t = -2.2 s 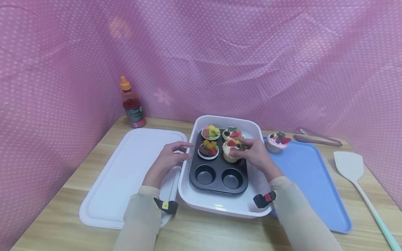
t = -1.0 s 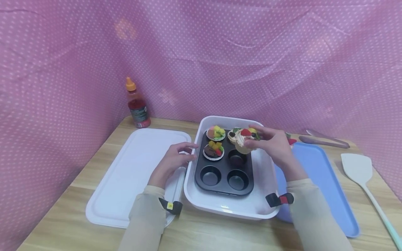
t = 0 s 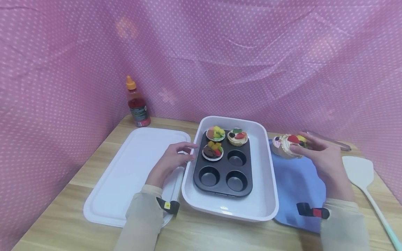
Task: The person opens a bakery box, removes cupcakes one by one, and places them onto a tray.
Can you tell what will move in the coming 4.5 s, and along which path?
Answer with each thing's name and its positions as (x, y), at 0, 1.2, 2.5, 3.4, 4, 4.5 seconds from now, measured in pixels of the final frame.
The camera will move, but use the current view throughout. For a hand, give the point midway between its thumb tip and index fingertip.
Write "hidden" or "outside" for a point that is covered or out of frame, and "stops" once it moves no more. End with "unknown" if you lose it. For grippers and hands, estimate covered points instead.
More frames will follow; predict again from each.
cream swirl cupcake with red and yellow fruit: (292, 146) (307, 156) (313, 155) (311, 155) stops
right hand: (292, 138) (309, 150) (317, 150) (317, 149) (319, 149) (324, 149)

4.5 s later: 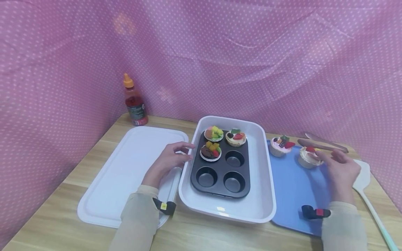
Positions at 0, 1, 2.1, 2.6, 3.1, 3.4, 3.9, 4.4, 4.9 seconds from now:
right hand: (322, 150) (300, 127) (234, 125) (225, 127) (215, 135) (213, 138) (211, 142) (208, 145) (206, 147)

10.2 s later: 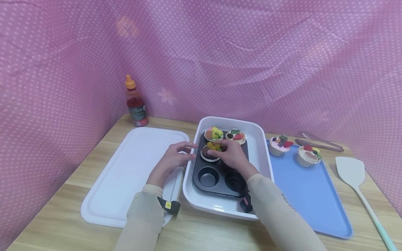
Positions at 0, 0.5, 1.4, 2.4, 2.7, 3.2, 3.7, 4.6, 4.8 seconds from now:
chocolate cupcake with orange fruit: (212, 151) (211, 151) (212, 151) (212, 153) (212, 151) (211, 151) (210, 152) (254, 147) (264, 148)
right hand: (208, 147) (208, 147) (208, 146) (209, 147) (209, 146) (209, 145) (207, 144) (253, 139) (265, 140)

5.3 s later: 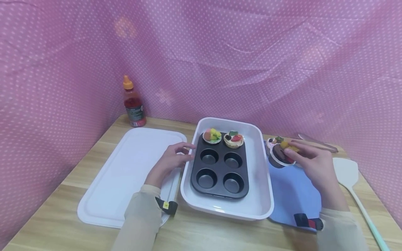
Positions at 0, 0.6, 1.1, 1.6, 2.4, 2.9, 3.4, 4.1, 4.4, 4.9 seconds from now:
chocolate cupcake with orange fruit: (281, 154) (285, 161) (282, 165) (282, 168) stops
right hand: (285, 146) (287, 153) (283, 157) (278, 160) (278, 162) (278, 162) (283, 158) (289, 147) (280, 139) (258, 123)

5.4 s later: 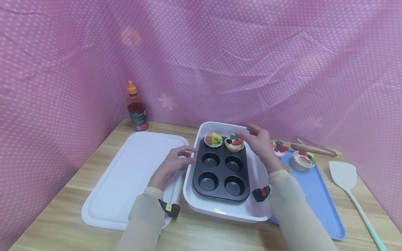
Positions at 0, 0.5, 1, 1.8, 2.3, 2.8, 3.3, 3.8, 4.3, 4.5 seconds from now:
right hand: (239, 128) (232, 133) (232, 135) (231, 139) stops

